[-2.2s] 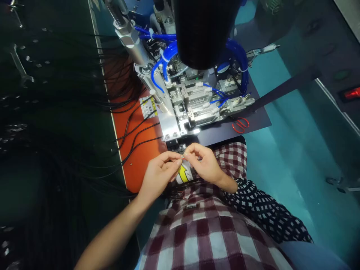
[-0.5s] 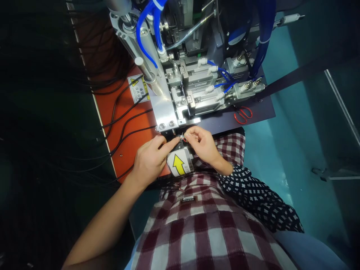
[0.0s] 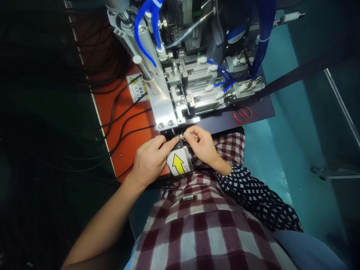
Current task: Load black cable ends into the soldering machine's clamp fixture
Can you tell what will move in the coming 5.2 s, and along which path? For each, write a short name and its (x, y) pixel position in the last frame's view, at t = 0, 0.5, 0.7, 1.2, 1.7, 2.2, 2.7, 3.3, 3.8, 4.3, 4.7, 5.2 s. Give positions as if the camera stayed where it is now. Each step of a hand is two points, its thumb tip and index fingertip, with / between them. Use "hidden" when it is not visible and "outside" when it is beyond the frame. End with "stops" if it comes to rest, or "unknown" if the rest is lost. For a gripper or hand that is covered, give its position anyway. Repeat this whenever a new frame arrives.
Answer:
black cable with metal plug: (174, 140) (174, 139) (174, 139) (174, 139) (175, 139) (175, 138) (174, 138) (175, 137) (174, 136) (173, 134) (173, 132) (155, 132)
left hand: (169, 146)/(177, 138) (171, 147)/(178, 139) (171, 147)/(177, 138) (168, 146)/(178, 138) (167, 145)/(177, 139) (170, 145)/(177, 139) (170, 145)/(177, 138) (169, 145)/(178, 138) (168, 145)/(177, 138) (170, 147)/(179, 139) (172, 147)/(180, 137) (151, 168)/(147, 150)

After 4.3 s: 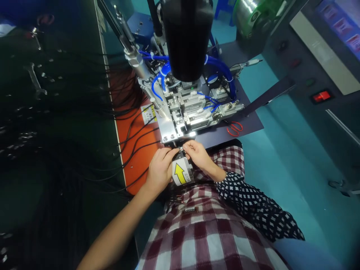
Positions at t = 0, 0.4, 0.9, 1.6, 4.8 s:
black cable with metal plug: (175, 150) (175, 148) (154, 147) stops
bundle of black cables: (119, 92) (119, 92) (119, 92) (119, 92) (67, 92)
left hand: (172, 157)/(180, 150) (174, 157)/(180, 149) (156, 177)/(153, 161) (153, 166)/(151, 152) (47, 73)/(40, 78)
right hand: (182, 144)/(185, 150) (182, 145)/(184, 149) (182, 145)/(185, 149) (198, 143)/(196, 148) unknown

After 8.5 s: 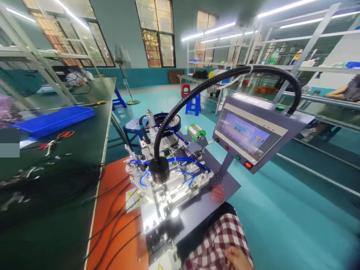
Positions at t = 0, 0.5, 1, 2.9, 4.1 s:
black cable with metal plug: hidden (100, 245) (90, 249) (89, 260) (56, 200)

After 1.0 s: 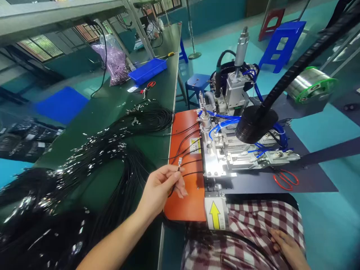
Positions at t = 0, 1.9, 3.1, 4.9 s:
black cable with metal plug: (177, 169) (175, 174) (157, 127) hidden
left hand: (183, 172)/(183, 173) (180, 170)/(187, 177) (159, 125)/(161, 130) unknown
right hand: (269, 229)/(270, 235) (268, 228)/(270, 234) (268, 228)/(271, 237) (252, 238)/(249, 236)

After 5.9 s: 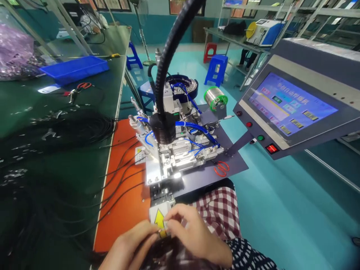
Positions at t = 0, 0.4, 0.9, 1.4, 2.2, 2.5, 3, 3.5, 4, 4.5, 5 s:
black cable with metal plug: (157, 232) (156, 209) (155, 209) (155, 209) (155, 204) (155, 204) (159, 199) (159, 192) stops
left hand: (157, 232)/(163, 232) (156, 210)/(162, 211) (155, 210)/(159, 216) (160, 207)/(161, 206) (158, 200)/(157, 207) (160, 201)/(158, 207) (159, 201)/(161, 196) (155, 197)/(163, 191) stops
right hand: (169, 220)/(165, 221) (170, 201)/(167, 205) (161, 203)/(164, 205) (160, 207)/(162, 212) (164, 199)/(163, 202) (163, 200)/(162, 204) (165, 195)/(169, 199) (166, 187)/(169, 190) stops

